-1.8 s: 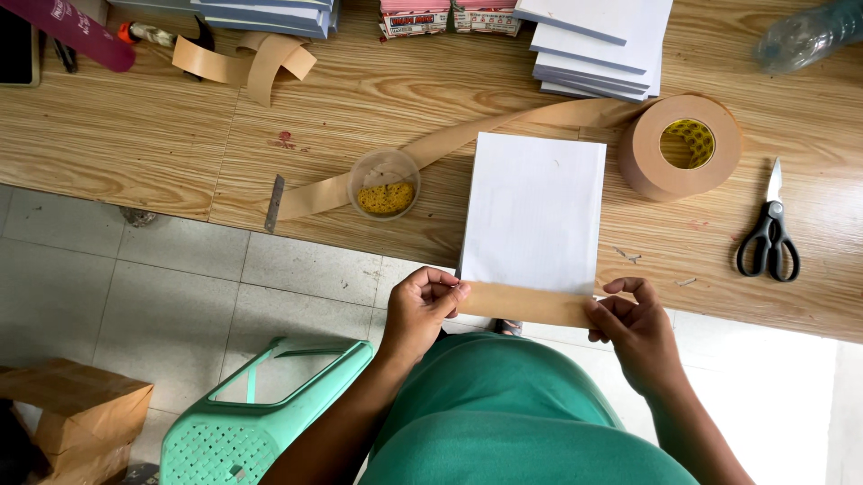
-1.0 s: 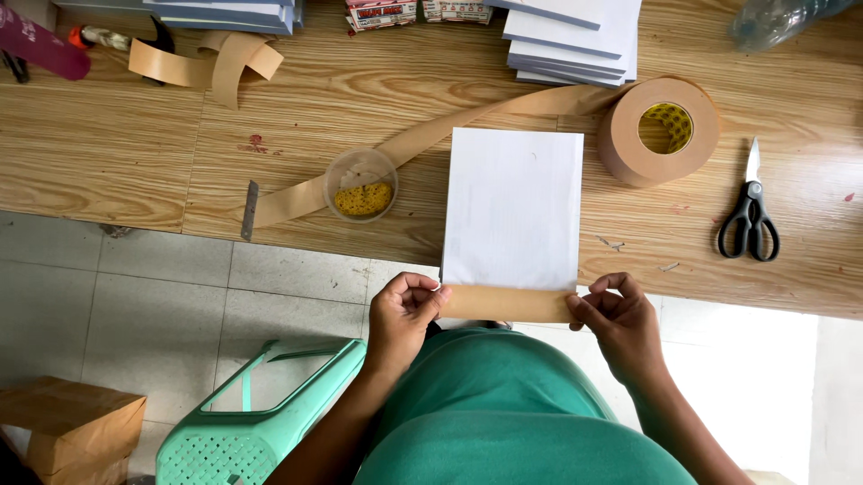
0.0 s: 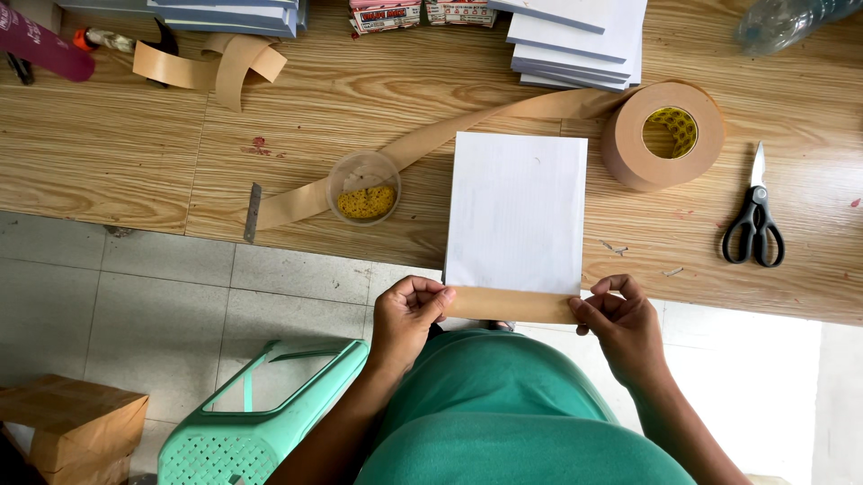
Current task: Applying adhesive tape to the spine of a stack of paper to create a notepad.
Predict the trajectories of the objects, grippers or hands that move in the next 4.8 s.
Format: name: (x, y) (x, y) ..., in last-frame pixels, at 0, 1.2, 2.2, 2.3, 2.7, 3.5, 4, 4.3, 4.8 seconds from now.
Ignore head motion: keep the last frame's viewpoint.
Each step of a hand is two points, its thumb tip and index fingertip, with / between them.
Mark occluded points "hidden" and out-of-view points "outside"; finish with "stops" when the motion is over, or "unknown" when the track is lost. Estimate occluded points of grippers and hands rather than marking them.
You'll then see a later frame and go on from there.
white paper pad with cardboard back: (516, 218) (516, 218) (516, 218) (516, 218) (516, 218) (516, 218) (516, 218) (518, 237) (519, 247)
cut strip of brown tape: (511, 306) (510, 303) (512, 300) (512, 300) (512, 310) (513, 302) (513, 302) (512, 325) (517, 336)
left hand: (451, 290)/(443, 288) (450, 280)/(441, 290) (440, 328)/(419, 270) (410, 324)/(371, 271) (503, 342)/(509, 282) (451, 322)/(433, 246) (453, 328)/(445, 278) (450, 335)/(446, 300) (483, 321)/(483, 320)
right hand: (577, 303)/(593, 292) (573, 298)/(580, 291) (565, 336)/(573, 281) (583, 335)/(612, 278) (530, 344)/(520, 289) (612, 319)/(605, 263) (586, 328)/(584, 285) (585, 343)/(584, 308) (561, 330)/(554, 324)

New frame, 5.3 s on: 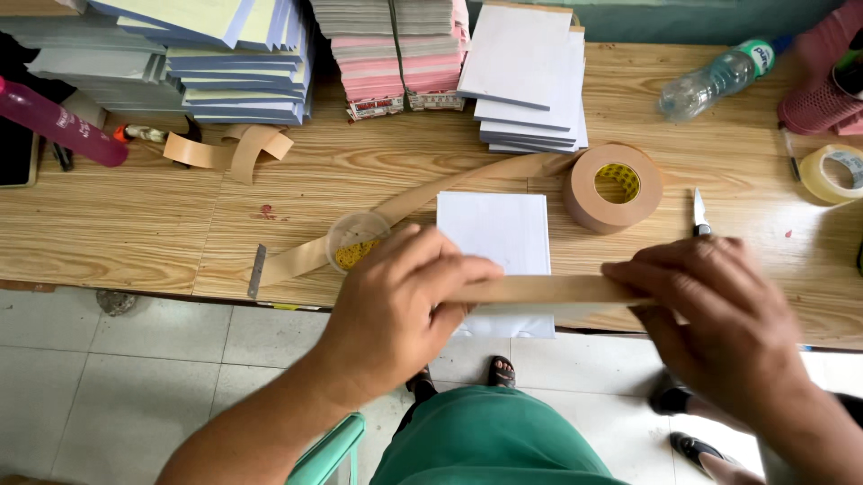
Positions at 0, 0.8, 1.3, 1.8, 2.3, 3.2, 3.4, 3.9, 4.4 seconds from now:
white paper pad with cardboard back: (539, 303) (503, 280) (502, 281) (499, 283) (499, 283) (500, 288) (502, 293) stops
cut strip of brown tape: (539, 290) (492, 203) (492, 205) (487, 207) (481, 208) (485, 216) (488, 225) stops
left hand: (474, 282)/(490, 266) (478, 218)/(480, 201) (462, 222)/(458, 208) (461, 209)/(457, 213) (451, 214)/(449, 214) (475, 220)/(475, 216) (480, 228)/(477, 222) (474, 234)/(473, 234) (491, 260)/(482, 250)
right hand: (627, 281)/(613, 272) (507, 222)/(504, 202) (522, 221)/(523, 201) (509, 214)/(513, 209) (509, 211)/(514, 211) (495, 220)/(501, 215) (497, 230)/(501, 219) (509, 230)/(510, 228) (530, 246)/(515, 240)

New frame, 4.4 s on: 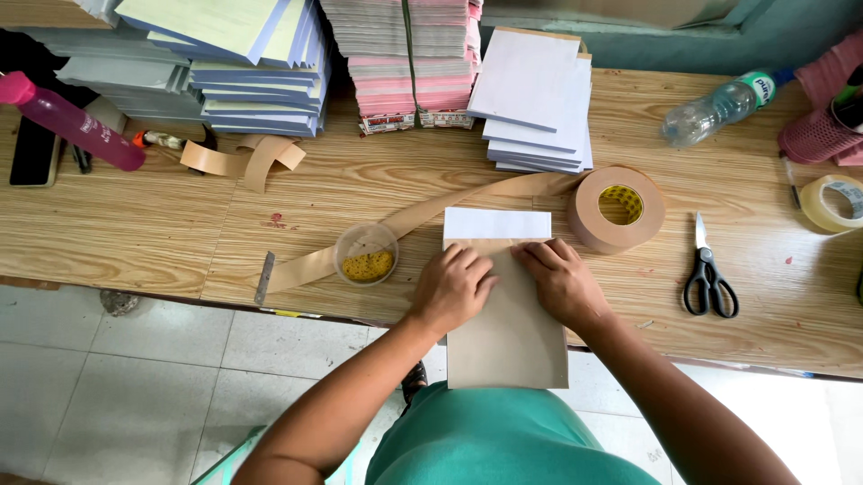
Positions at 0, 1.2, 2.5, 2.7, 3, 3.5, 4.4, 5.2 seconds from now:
white paper pad with cardboard back: (506, 314) (503, 311) (503, 311) (503, 311) (503, 309) (581, 294) (585, 305) (651, 375)
cut strip of brown tape: (499, 245) (491, 245) (497, 243) (500, 242) (500, 242) (475, 251) (505, 258) (559, 279)
black-handled scissors: (705, 267) (705, 267) (705, 267) (705, 267) (705, 267) (705, 267) (704, 269) (737, 326)
left hand: (496, 276)/(488, 266) (486, 290)/(458, 241) (494, 284)/(465, 230) (467, 281)/(419, 239) (475, 278)/(453, 232) (460, 248)/(490, 237) (516, 270)/(511, 279) (581, 295)/(592, 281)
right hand: (535, 264)/(520, 257) (480, 284)/(495, 238) (505, 274)/(528, 230) (518, 313)/(551, 261) (502, 377)/(485, 340) (626, 312)/(626, 303) (702, 292)/(730, 276) (710, 356)/(737, 304)

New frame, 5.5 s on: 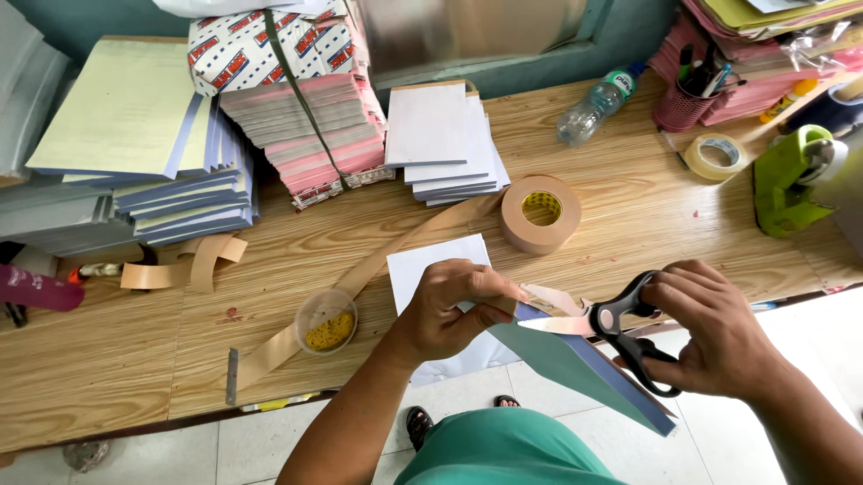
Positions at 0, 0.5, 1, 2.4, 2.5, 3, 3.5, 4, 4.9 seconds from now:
white paper pad with cardboard back: (580, 364) (587, 375) (591, 379) (571, 394) (543, 396) (534, 404) (538, 404) (553, 290) (520, 278)
cut strip of brown tape: (502, 303) (504, 311) (508, 310) (516, 301) (533, 305) (539, 328) (541, 330) (513, 242) (490, 228)
black-handled scissors: (614, 321) (635, 310) (614, 340) (644, 309) (634, 312) (649, 310) (640, 312) (628, 284) (604, 236)
left hand: (510, 310)/(519, 296) (521, 319)/(530, 306) (520, 318)/(515, 305) (529, 313)/(543, 298) (529, 314)/(548, 305) (525, 338)/(551, 322) (532, 340)/(557, 333) (520, 254)/(530, 239) (495, 236)/(503, 233)
right hand: (619, 355)/(638, 311) (638, 343)/(652, 315) (637, 365)/(642, 334) (648, 355)/(672, 297) (641, 360)/(665, 294) (681, 335)/(691, 299) (672, 336)/(679, 303) (649, 321)/(675, 292) (624, 248)/(661, 251)

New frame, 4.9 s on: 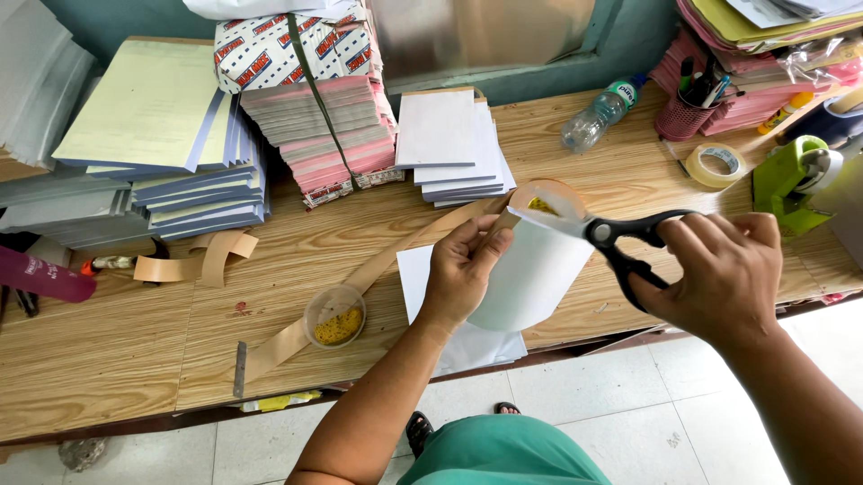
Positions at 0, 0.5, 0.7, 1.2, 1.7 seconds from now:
cut strip of brown tape: (500, 226) (502, 229) (501, 229) (495, 225) (490, 251)
black-handled scissors: (610, 236) (593, 238) (592, 237) (674, 200) (621, 271)
left hand: (506, 233)/(513, 230) (508, 232)/(515, 230) (508, 232)/(514, 230) (501, 231)/(507, 228) (499, 258)/(501, 240)
right hand: (629, 248)/(665, 250) (618, 244)/(648, 250) (614, 241)/(647, 249) (662, 224)/(679, 234) (612, 259)/(584, 214)

